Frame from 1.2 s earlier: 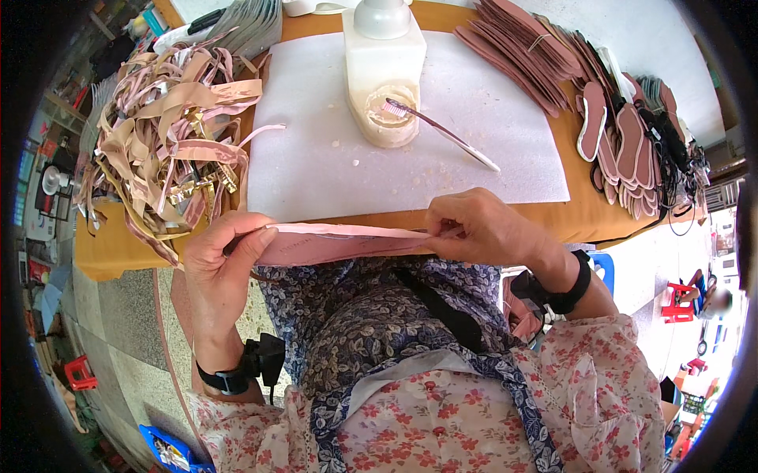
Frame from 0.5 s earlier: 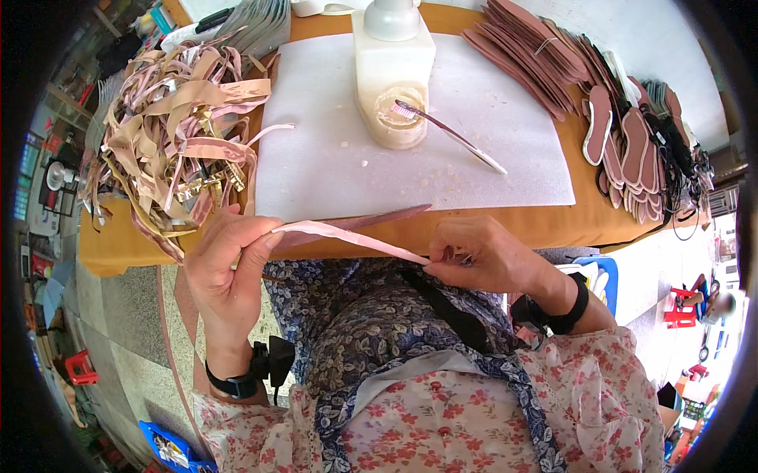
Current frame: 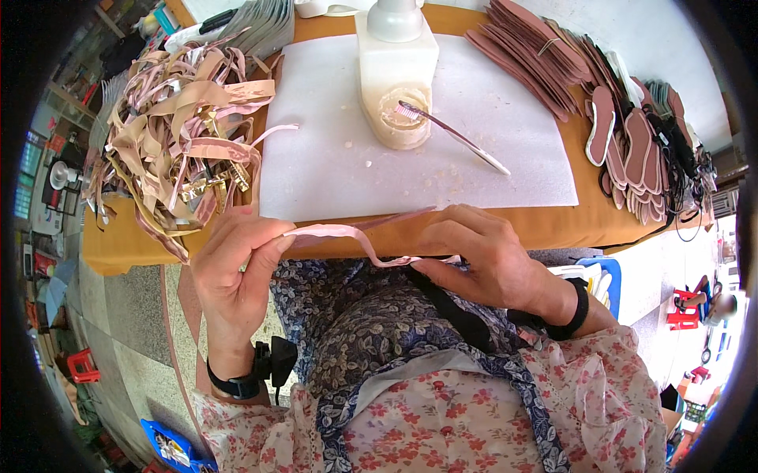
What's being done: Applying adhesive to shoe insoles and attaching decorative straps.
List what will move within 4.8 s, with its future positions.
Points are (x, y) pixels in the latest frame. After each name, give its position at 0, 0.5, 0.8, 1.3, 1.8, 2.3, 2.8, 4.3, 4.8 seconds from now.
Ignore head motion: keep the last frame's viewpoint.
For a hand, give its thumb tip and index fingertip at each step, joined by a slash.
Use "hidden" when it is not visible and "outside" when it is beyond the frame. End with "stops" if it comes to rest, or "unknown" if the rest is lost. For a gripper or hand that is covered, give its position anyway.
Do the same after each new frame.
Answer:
dusty pink shoe insole: (353, 226) (333, 249) (338, 248) (351, 244) (354, 208) (367, 168) (373, 171) (363, 179) (364, 182)
thin light pink strap: (365, 244) (336, 227) (346, 225) (348, 219) (343, 216) (356, 191) (358, 215) (360, 224) (366, 235)
left hand: (286, 236)/(284, 228) (304, 228)/(305, 222) (308, 224)/(310, 219) (322, 233)/(336, 210) (259, 221)/(263, 208) (285, 214)/(287, 200) (300, 224)/(300, 207) (298, 237)/(305, 216) (301, 236)/(306, 215)
right hand: (424, 270)/(430, 248) (356, 243)/(358, 224) (358, 233)/(352, 217) (354, 224)/(352, 214) (435, 254)/(436, 238) (392, 235)/(391, 201) (380, 232)/(377, 218) (398, 232)/(388, 221) (383, 249)/(387, 237)

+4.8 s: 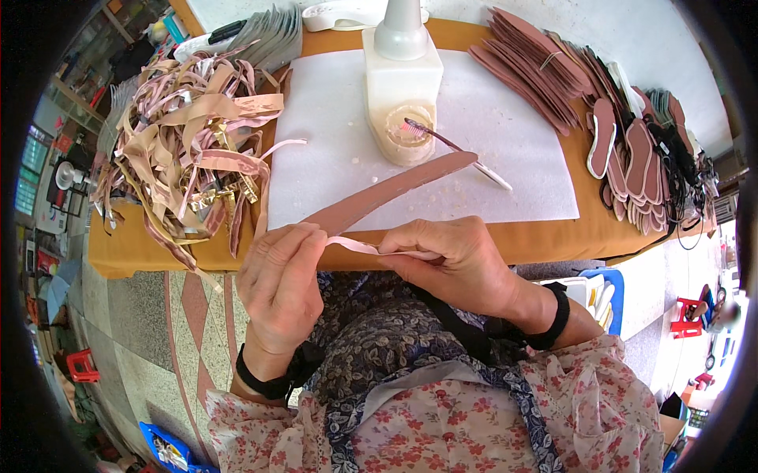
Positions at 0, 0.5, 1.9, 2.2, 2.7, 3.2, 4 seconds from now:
dusty pink shoe insole: (371, 199) (374, 201) (373, 205) (380, 214) (363, 242) (381, 263) (380, 279)
thin light pink strap: (372, 250) (376, 242) (380, 245) (376, 243) (374, 224) (397, 208) (460, 200)
left hand: (309, 250)/(315, 230) (316, 249)/(324, 230) (312, 250)/(322, 231) (314, 250)/(325, 232) (306, 234)/(310, 219) (319, 244)/(325, 236) (337, 255)/(348, 235)
right hand: (388, 263)/(392, 251) (395, 250)/(401, 242) (394, 255)/(383, 228) (397, 251)/(407, 237) (412, 233)/(412, 220) (464, 184)/(468, 182) (384, 246)/(384, 233)

